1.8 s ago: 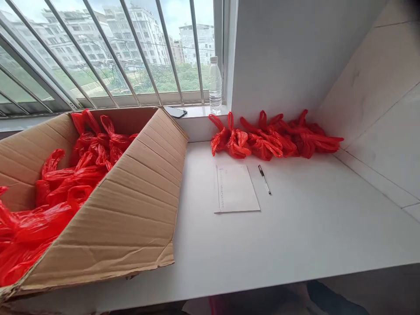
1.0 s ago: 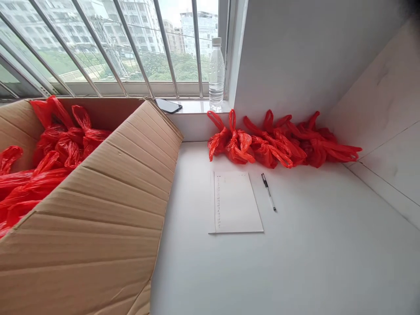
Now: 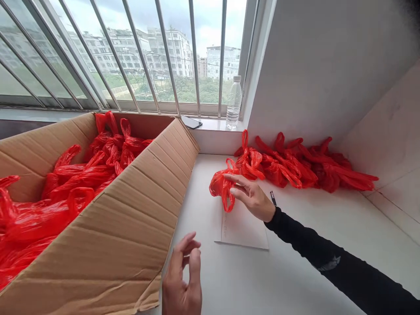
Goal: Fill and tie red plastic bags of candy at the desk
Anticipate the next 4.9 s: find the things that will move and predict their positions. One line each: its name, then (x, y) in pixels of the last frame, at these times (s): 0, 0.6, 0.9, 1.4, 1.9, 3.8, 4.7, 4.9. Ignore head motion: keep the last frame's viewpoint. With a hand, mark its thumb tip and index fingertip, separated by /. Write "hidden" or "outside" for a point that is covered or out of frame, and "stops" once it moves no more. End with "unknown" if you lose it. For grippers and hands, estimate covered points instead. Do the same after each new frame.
red plastic bag of candy: (223, 185) (227, 240) (231, 241) (234, 239) (227, 248) (213, 237) (226, 253) (228, 259)
right hand: (230, 191)/(223, 178) (253, 221)/(250, 223) (266, 224)/(261, 208) (289, 216)/(286, 209) (291, 229)/(292, 230) (256, 250)/(248, 243) (259, 252)/(242, 229) (260, 265)/(243, 263)

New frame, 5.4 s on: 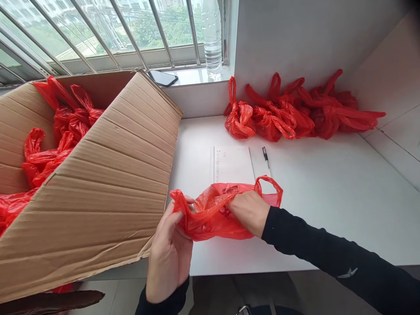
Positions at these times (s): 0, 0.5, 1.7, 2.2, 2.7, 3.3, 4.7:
red plastic bag of candy: (215, 215) (223, 212) (218, 223) (221, 227) (222, 226) (223, 230) (232, 233)
left hand: (186, 207)/(192, 203) (203, 211)/(204, 199) (211, 210)/(205, 195) (211, 212)/(209, 198) (209, 213)/(209, 198) (204, 222)/(214, 229) (214, 214)/(214, 226)
right hand: (240, 209)/(236, 215) (246, 203)/(247, 213) (225, 195)/(235, 208) (222, 213)/(225, 220) (227, 210)/(224, 211) (233, 217)/(222, 211) (236, 219)/(227, 198)

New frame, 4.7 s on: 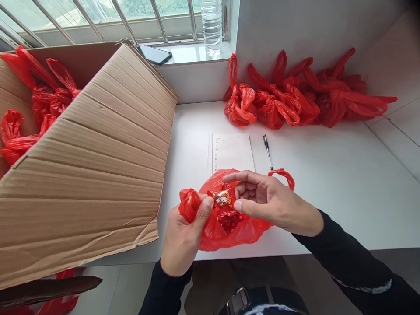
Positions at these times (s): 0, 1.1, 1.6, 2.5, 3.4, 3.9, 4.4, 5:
red plastic bag of candy: (230, 220) (228, 223) (229, 221) (231, 222) (230, 223) (232, 224) (233, 225) (235, 227)
red and gold wrapped candy: (222, 198) (222, 200) (223, 201) (224, 198) (226, 200) (227, 201) (229, 202) (229, 204)
left hand: (211, 201)/(211, 214) (212, 203)/(212, 208) (214, 203)/(215, 202) (214, 205)/(213, 197) (219, 208)/(213, 195) (219, 207)/(213, 195) (221, 208)/(216, 194) (227, 210)/(223, 196)
right hand: (235, 206)/(225, 185) (235, 202)/(230, 189) (234, 197)/(229, 194) (235, 201)/(229, 191) (235, 201)/(230, 191) (238, 204)/(232, 192) (240, 198)/(234, 194) (235, 197)/(233, 198)

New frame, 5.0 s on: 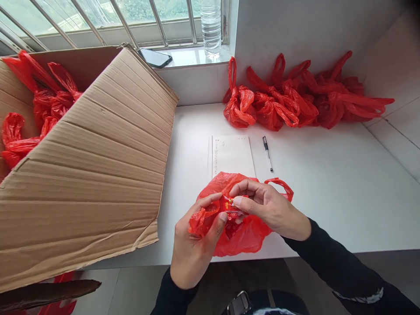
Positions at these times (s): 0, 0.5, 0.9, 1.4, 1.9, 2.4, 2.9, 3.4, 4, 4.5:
red plastic bag of candy: (235, 229) (236, 230) (235, 227) (234, 225) (231, 226) (231, 228) (226, 217) (213, 214) (219, 214) (219, 218)
red and gold wrapped candy: (229, 206) (231, 206) (233, 203) (220, 195) (220, 203) (221, 207) (237, 192) hidden hidden hidden
left hand: (226, 212)/(223, 198) (229, 212)/(225, 199) (224, 210)/(219, 196) (221, 203)/(217, 199) (213, 203)/(211, 224) (222, 208)/(221, 219) (199, 210)/(189, 197) (188, 208)/(167, 194) (192, 210)/(175, 197) (192, 224)/(177, 210)
right hand: (235, 199)/(233, 199) (233, 203)/(235, 201) (237, 192)/(233, 196) (237, 202)/(224, 196) (230, 200)/(227, 197) (231, 203)/(227, 200) (248, 187)/(245, 188) (223, 203)/(215, 203) (238, 197)/(232, 202) (243, 217)/(229, 215)

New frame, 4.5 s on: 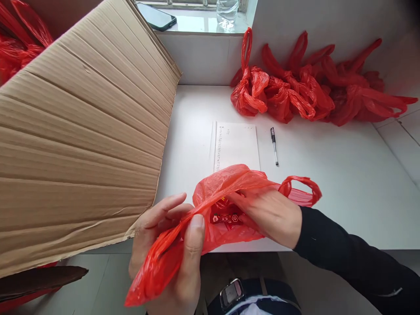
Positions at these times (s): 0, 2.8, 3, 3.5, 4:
red plastic bag of candy: (223, 210) (204, 257) (230, 247) (255, 235) (268, 241)
left hand: (196, 216)/(179, 199) (263, 275)/(243, 304) (276, 284)/(273, 310) (259, 181)/(280, 200) (276, 237)/(270, 241)
right hand: (247, 210)/(232, 206) (261, 272)/(237, 262) (278, 240)/(272, 240) (296, 202)/(297, 202) unknown

